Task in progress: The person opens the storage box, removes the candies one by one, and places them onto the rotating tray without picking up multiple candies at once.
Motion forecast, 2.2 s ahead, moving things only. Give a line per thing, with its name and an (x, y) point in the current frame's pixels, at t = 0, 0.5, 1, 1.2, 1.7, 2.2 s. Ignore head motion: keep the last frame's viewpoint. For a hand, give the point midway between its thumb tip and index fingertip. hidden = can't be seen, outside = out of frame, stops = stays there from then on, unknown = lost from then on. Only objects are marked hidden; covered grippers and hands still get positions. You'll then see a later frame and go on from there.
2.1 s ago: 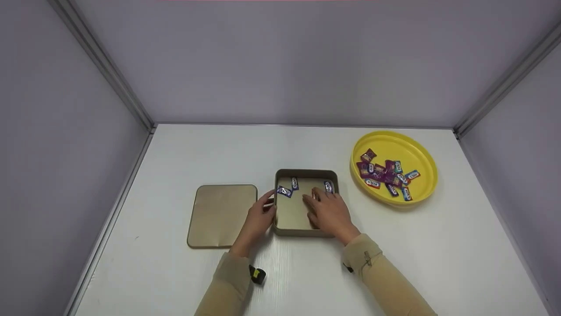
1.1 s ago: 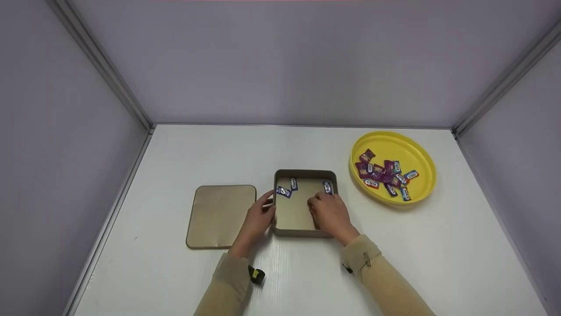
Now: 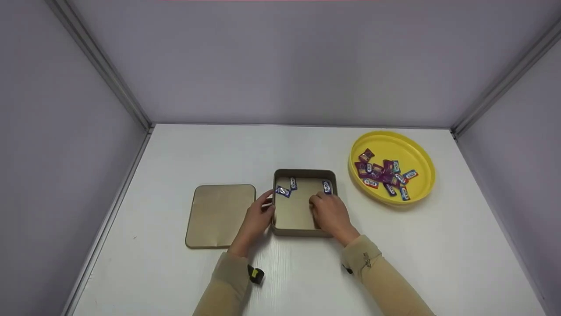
blue and red wrapped candy: hidden hidden (311, 200) (314, 197) (326, 194) hidden
right hand: (310, 203) (309, 202) (310, 200) (314, 198) (326, 195) unknown

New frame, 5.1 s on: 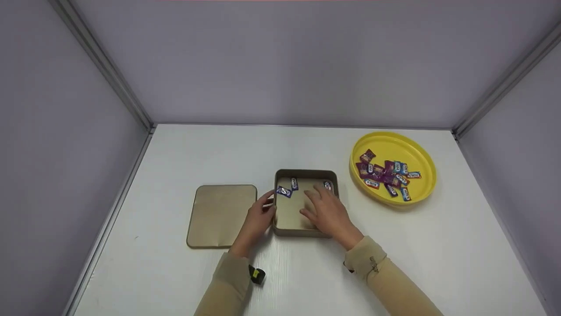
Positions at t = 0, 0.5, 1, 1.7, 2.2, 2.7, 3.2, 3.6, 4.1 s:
blue wrapped candy: (283, 190) (283, 190) (283, 191) (291, 193) (296, 198) (297, 201) (299, 202) hidden hidden
right hand: (302, 200) (289, 205) (282, 208) (290, 209) (295, 207) (295, 207) (301, 208) (305, 209) (302, 205)

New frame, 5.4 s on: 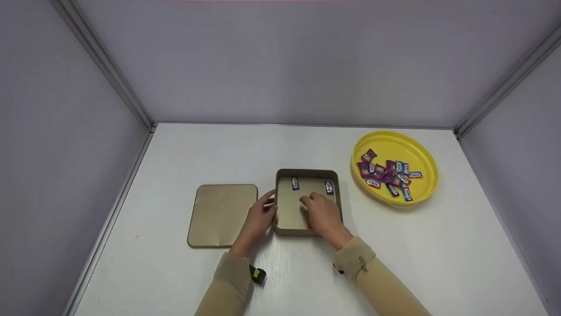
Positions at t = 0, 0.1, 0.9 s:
right hand: (301, 203) (305, 203) (353, 181)

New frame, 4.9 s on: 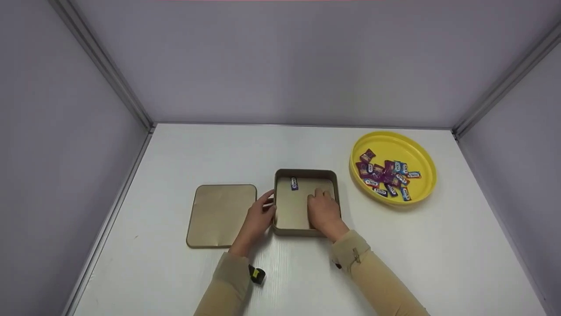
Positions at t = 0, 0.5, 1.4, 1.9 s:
blue wrapped candy: hidden hidden (324, 192) (370, 179)
right hand: (310, 203) (308, 208) (319, 193) (367, 177)

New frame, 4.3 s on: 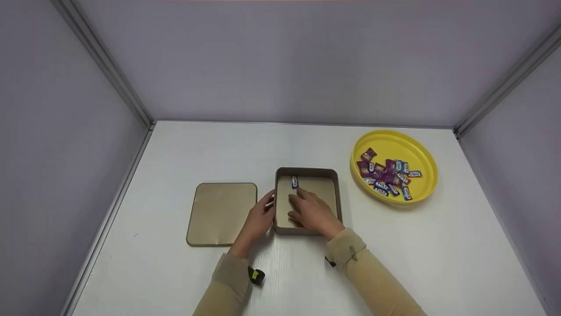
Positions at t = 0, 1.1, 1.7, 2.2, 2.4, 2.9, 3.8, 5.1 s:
dark blue wrapped candy: (295, 182) (305, 190) (307, 194) (308, 195) (309, 196) hidden hidden (329, 193)
right hand: (288, 204) (297, 207) (302, 205) (302, 205) (304, 204) (307, 205) (308, 208) (328, 193)

